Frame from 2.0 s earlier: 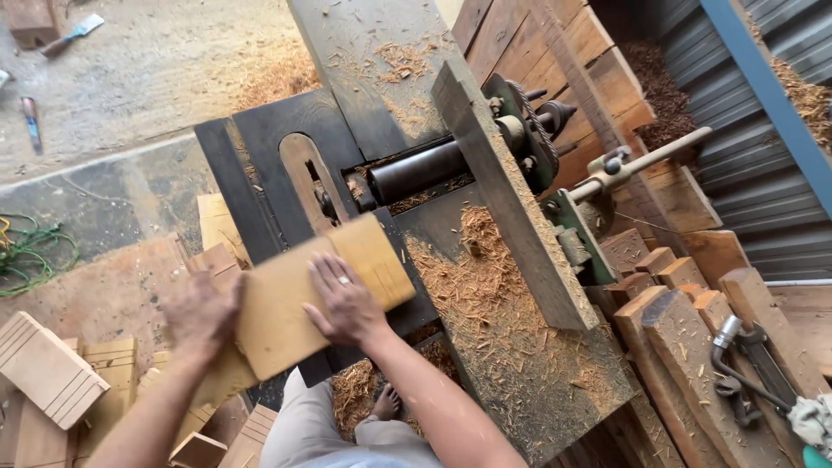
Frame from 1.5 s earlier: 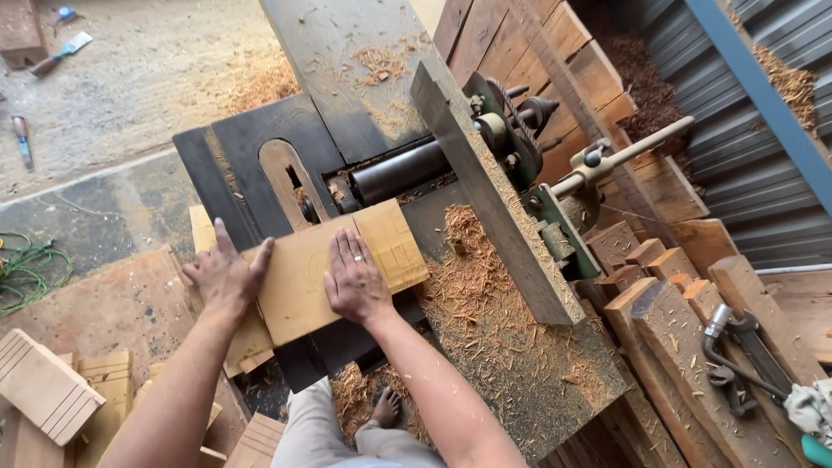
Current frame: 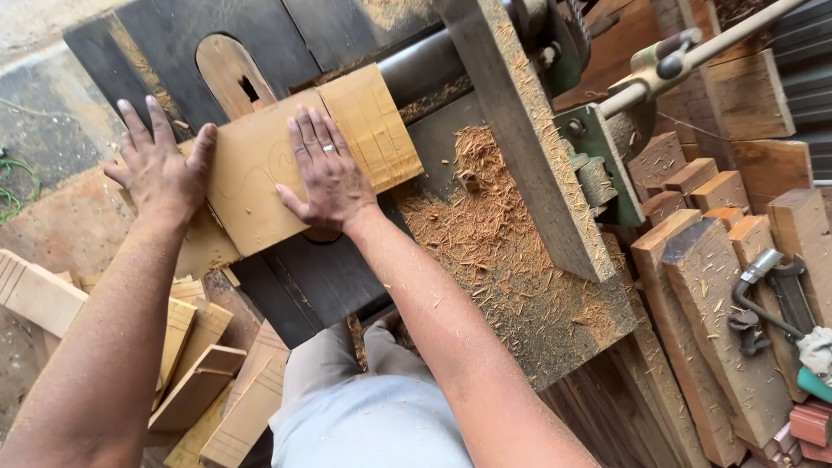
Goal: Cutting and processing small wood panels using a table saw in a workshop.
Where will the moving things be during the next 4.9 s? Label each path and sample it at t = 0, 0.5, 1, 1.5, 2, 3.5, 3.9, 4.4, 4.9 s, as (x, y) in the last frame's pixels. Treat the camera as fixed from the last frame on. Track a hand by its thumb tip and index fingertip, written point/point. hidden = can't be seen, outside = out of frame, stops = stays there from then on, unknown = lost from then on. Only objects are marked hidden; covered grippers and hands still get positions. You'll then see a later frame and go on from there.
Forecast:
yellow wood panel with tenon ends: (279, 175) (284, 166) (279, 151) (278, 144) (269, 143) (248, 104) (224, 123) (305, 251) (297, 218)
left hand: (211, 130)/(150, 100) (213, 122)/(152, 93) (207, 111)/(147, 85) (203, 105)/(142, 77) (194, 98)/(154, 70) (169, 63)/(122, 48) (142, 105)/(104, 108) (267, 259)/(226, 218) (259, 208)/(248, 177)
right hand: (281, 188)/(297, 118) (281, 179)/(297, 109) (277, 170)/(292, 98) (277, 163)/(287, 90) (264, 150)/(284, 78) (251, 113)/(258, 36) (222, 122)/(217, 47) (318, 259)/(328, 201) (330, 229)/(337, 178)

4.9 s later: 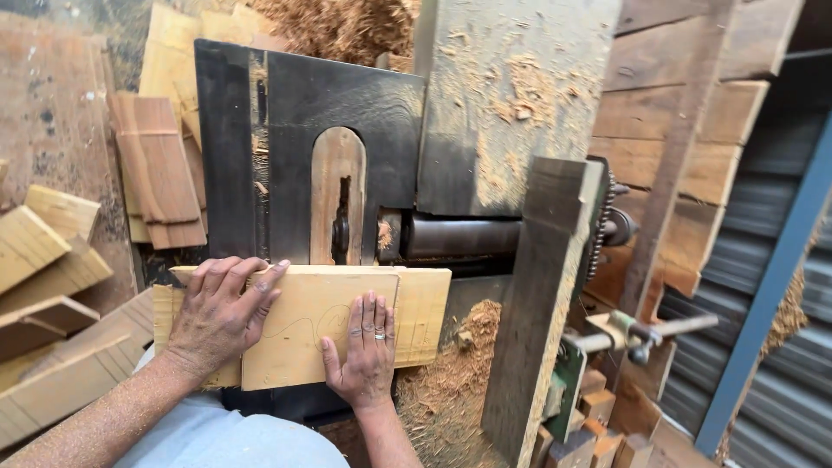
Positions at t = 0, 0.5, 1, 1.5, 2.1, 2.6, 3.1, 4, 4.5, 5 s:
yellow wood panel with tenon ends: (306, 325) (312, 307) (311, 318) (319, 314) (316, 318) (322, 308) (325, 291) (331, 258) (336, 235) (341, 222)
left hand: (274, 299)/(282, 265) (279, 283)/(283, 254) (300, 295)/(283, 253) (295, 291)/(276, 252) (294, 293)/(269, 251) (298, 283)/(272, 242) (302, 264)/(274, 221) (309, 226)/(281, 186) (314, 202)/(283, 163) (315, 187)/(285, 146)
right hand: (326, 340)/(362, 300) (335, 324)/(365, 285) (342, 324)/(370, 286) (335, 319)/(375, 284) (317, 329)/(368, 289) (322, 318)/(371, 278) (327, 301)/(377, 260) (334, 272)/(385, 228) (338, 252)/(394, 206) (343, 240)/(398, 192)

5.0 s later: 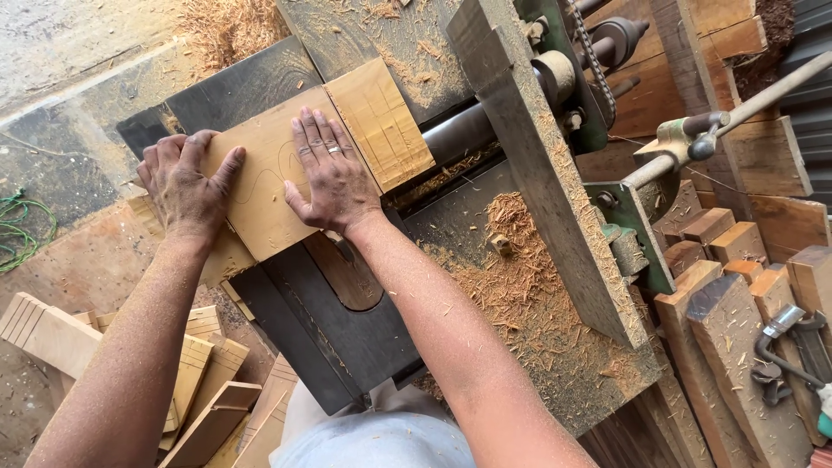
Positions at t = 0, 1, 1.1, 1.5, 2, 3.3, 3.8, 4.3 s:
yellow wood panel with tenon ends: (283, 173) (258, 152) (250, 166) (210, 299) (230, 372) (221, 337) (222, 341) (222, 326)
left hand: (245, 155)/(211, 141) (210, 161)/(161, 146) (201, 196)/(155, 196) (215, 369)/(192, 364) (233, 440)/(235, 430) (224, 410)/(216, 393) (216, 411)/(208, 396) (217, 403)/(211, 380)
right hand: (290, 184)/(301, 116) (276, 210)/(280, 159) (301, 288)/(304, 244) (405, 277)/(425, 237) (436, 268)/(435, 246) (523, 275)/(564, 261) (517, 279)/(554, 269) (519, 256)/(548, 238)

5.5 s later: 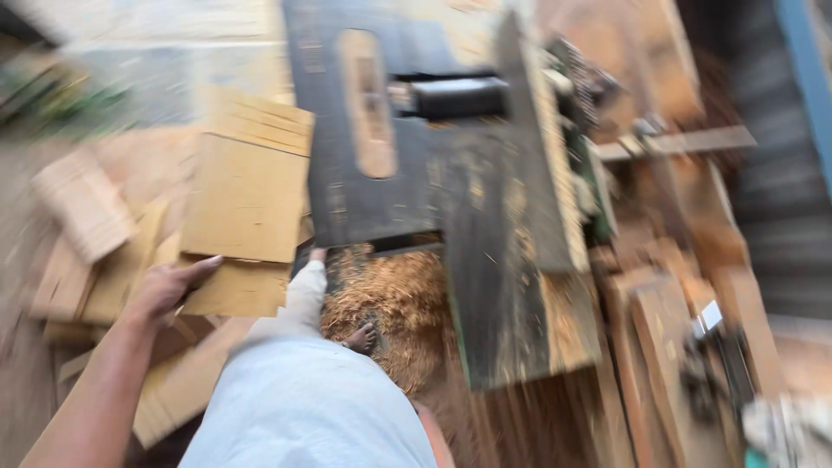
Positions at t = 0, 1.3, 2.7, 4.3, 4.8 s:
yellow wood panel with tenon ends: (247, 205) (180, 351) (156, 265) (131, 217) (131, 217)
left hand: (214, 261)/(212, 264) (152, 429)/(152, 428) (118, 304)/(137, 307) (242, 389)/(236, 397) (194, 402)/(172, 443)
right hand: (404, 406)/(403, 401) (310, 251)/(340, 187) (263, 175)/(252, 174) (303, 254)/(304, 231) unknown

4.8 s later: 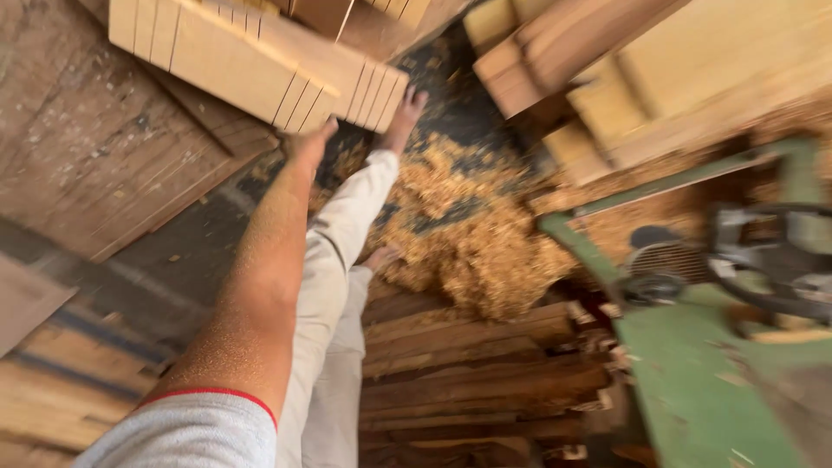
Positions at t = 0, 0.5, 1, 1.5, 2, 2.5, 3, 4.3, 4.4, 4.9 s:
pale wood panel with scored ends: (221, 62) (259, 74) (224, 91) (214, 224) outside outside outside outside outside outside
left hand: (335, 125)/(285, 120) (310, 58)/(257, 93) (270, 61)/(235, 110) (176, 247)/(249, 227) (517, 377)/(529, 343) outside/(737, 284) outside outside outside outside

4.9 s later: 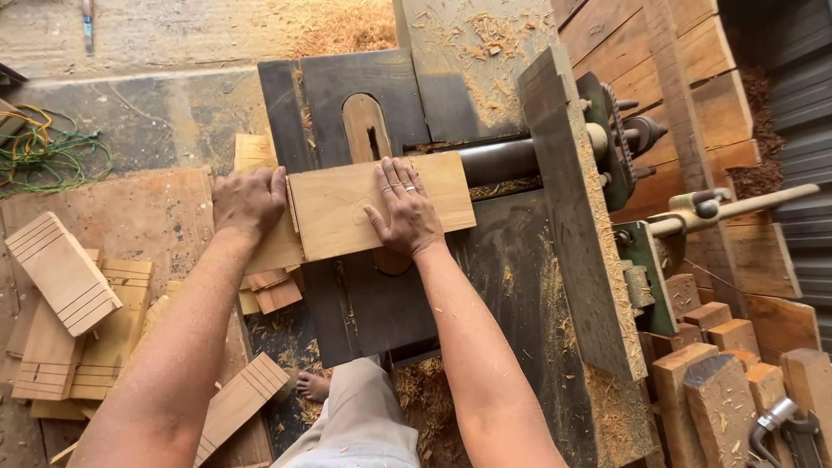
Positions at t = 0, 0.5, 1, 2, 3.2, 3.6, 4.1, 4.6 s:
pale wood panel with scored ends: (358, 211) (357, 199) (359, 193) (353, 184) (351, 176) (350, 172) (343, 164) (330, 196)
left hand: (281, 169)/(269, 194) (278, 160)/(265, 186) (275, 154)/(266, 178) (271, 144)/(261, 175) (272, 133)/(259, 158) (268, 130)/(259, 153) (260, 128)/(251, 157) (238, 170)/(240, 197)
right hand: (368, 203)/(383, 163) (362, 197)/(377, 152) (361, 192)/(376, 147) (358, 182)/(371, 135) (362, 173)/(372, 126) (361, 170)/(369, 122) (359, 158)/(360, 111) (341, 190)/(342, 142)

